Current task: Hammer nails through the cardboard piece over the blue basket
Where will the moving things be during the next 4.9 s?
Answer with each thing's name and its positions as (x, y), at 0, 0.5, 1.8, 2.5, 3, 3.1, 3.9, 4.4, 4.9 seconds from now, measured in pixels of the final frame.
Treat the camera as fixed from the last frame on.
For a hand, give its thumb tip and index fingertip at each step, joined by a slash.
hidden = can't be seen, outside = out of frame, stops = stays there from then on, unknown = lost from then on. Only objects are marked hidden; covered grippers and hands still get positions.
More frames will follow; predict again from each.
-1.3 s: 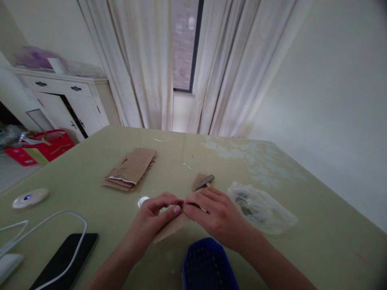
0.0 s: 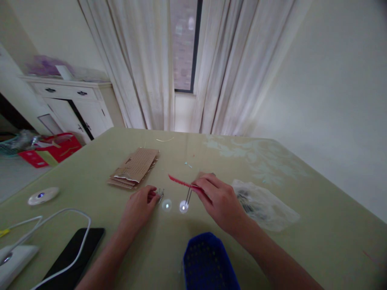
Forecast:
perforated cardboard piece: (183, 183) (173, 194) (172, 207) (169, 224) (193, 219) (200, 219) (206, 218) (192, 224) (188, 228)
blue plastic basket: (209, 264) (209, 264) (209, 264) (209, 264) (209, 264) (209, 264) (202, 262) (192, 258) (191, 262)
left hand: (157, 195)/(157, 192) (180, 201)/(182, 208) (160, 187)/(166, 184) (153, 194)/(154, 196) (163, 196)/(165, 193) (164, 198)/(167, 197) (190, 234)/(194, 218) (176, 201)/(191, 203) (177, 204)/(187, 206)
right hand: (195, 187)/(192, 189) (193, 196)/(187, 195) (196, 205)/(187, 202) (180, 222)/(181, 224) (222, 219)/(207, 216) (227, 222)/(212, 218) (236, 224)/(227, 206) (217, 238)/(208, 221) (213, 239)/(205, 228)

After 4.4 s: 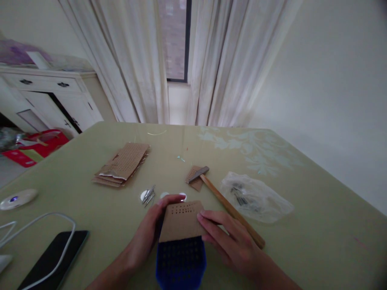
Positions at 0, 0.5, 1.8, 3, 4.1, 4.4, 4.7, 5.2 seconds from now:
wooden-handled hammer: (224, 201) (224, 201) (215, 191) (214, 212) stops
small steel nail: hidden hidden hidden (166, 197) (163, 197) (167, 205) (168, 209) (168, 209)
left hand: (165, 198)/(182, 199) (166, 201)/(178, 203) (142, 193)/(142, 196) (166, 194)/(169, 202) (165, 196)/(166, 199) (165, 205)/(164, 205) (166, 207)/(167, 211) (166, 208)/(167, 211)
right hand: (207, 236)/(198, 219) (203, 238)/(194, 227) (219, 199)/(217, 197) (191, 207)/(201, 201) (190, 205)/(199, 202) (190, 205)/(199, 202) stops

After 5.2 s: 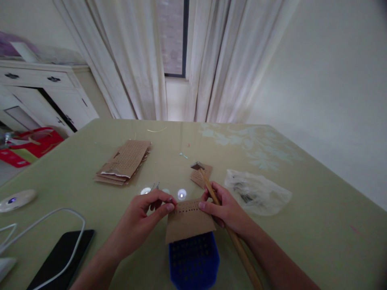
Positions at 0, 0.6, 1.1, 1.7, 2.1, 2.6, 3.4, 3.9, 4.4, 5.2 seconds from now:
wooden-handled hammer: (221, 209) (221, 209) (230, 200) (209, 208) (210, 211) (210, 215) (205, 216) (227, 205) stops
small steel nail: (175, 205) (177, 209) (178, 209) (177, 211) (177, 213) (176, 216) stops
left hand: (174, 204)/(174, 208) (175, 206)/(176, 211) (175, 209)/(177, 215) (176, 211)/(178, 216) (177, 215)/(178, 223) (181, 229)/(182, 215) (181, 230)/(183, 205) (148, 189)/(148, 192) (141, 190)/(146, 193) (179, 208)/(180, 209)
right hand: (196, 204)/(205, 199) (196, 205)/(204, 199) (218, 187)/(211, 190) (214, 216)/(221, 226) (215, 225)/(214, 227) (215, 229)/(213, 230) (207, 225)/(210, 232) (217, 185)/(208, 183) (221, 186)/(212, 183) (219, 187)/(212, 185)

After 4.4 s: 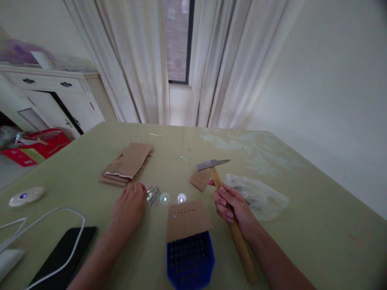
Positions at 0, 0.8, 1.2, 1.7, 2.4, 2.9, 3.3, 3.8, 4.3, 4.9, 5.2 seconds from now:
wooden-handled hammer: (227, 208) (225, 209) (225, 208) (218, 213) (211, 222) (218, 218) (210, 225) (227, 212) (228, 204) (228, 207) (228, 208)
small steel nail: hidden hidden hidden hidden hidden hidden hidden hidden hidden (166, 194) (180, 206)
left hand: (142, 191)/(146, 194) (178, 208)/(179, 210) (177, 208)/(180, 210) (178, 210)/(182, 215) (177, 212)/(183, 217) (181, 224)/(185, 215) (180, 225)/(183, 206) (181, 223)/(182, 201) (150, 186)/(153, 188) (163, 193)/(166, 194) (178, 206)/(179, 209)
right hand: (219, 188)/(211, 186) (217, 189)/(210, 188) (217, 189)/(210, 188) (221, 227)/(224, 245) (215, 239)/(214, 250) (219, 241)/(219, 250) (209, 246)/(204, 243) (215, 201)/(211, 207) (219, 188)/(209, 186) stops

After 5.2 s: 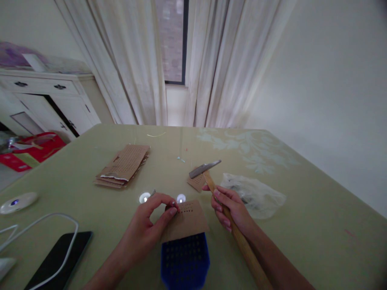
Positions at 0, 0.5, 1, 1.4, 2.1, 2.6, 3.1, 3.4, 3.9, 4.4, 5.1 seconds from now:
wooden-handled hammer: (224, 208) (223, 208) (221, 209) (215, 214) (208, 222) (200, 228) (226, 209) (226, 208) (224, 212) stops
small steel nail: (176, 207) (177, 208) (180, 210) (178, 212) (178, 217) stops
left hand: (174, 207)/(176, 210) (176, 208)/(177, 211) (177, 210)/(181, 212) (179, 211)/(183, 214) (180, 224)/(183, 206) (181, 223)/(182, 197) (181, 216)/(182, 203) (156, 191)/(159, 192) (149, 193)/(149, 197) (172, 204)/(175, 204) (177, 206)/(183, 208)
right hand: (213, 190)/(203, 187) (212, 191)/(201, 190) (218, 214)/(215, 227) (212, 231)/(222, 253) (207, 239)/(214, 260) (201, 241)/(208, 260) (210, 187)/(202, 188) (213, 189)/(204, 190) (212, 192)/(203, 192) stops

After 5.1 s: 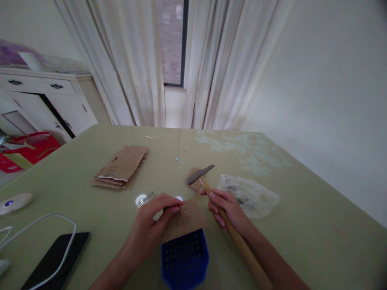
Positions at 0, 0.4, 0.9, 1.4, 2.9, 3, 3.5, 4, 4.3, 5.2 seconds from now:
wooden-handled hammer: (223, 214) (227, 210) (223, 216) (208, 224) (226, 207) (224, 208) (224, 212) (226, 218) (226, 218) (231, 212)
small steel nail: (180, 207) (182, 208) (182, 208) (182, 214) hidden (182, 219) (182, 219) hidden hidden hidden
left hand: (176, 206)/(182, 208) (180, 209)/(187, 211) (181, 209)/(188, 210) (180, 210)/(188, 214) (176, 212)/(179, 199) (161, 197)/(165, 193) (147, 196)/(147, 201) (176, 209)/(179, 212) (179, 210)/(182, 212) (183, 213)/(190, 214)
right hand: (209, 192)/(200, 194) (218, 203)/(209, 205) (223, 235)/(224, 251) (209, 237)/(220, 261) (210, 187)/(202, 187) (210, 186)/(201, 186) (211, 190)/(201, 190) (210, 190)/(200, 191) (210, 191)/(200, 191) (229, 219)/(230, 235)

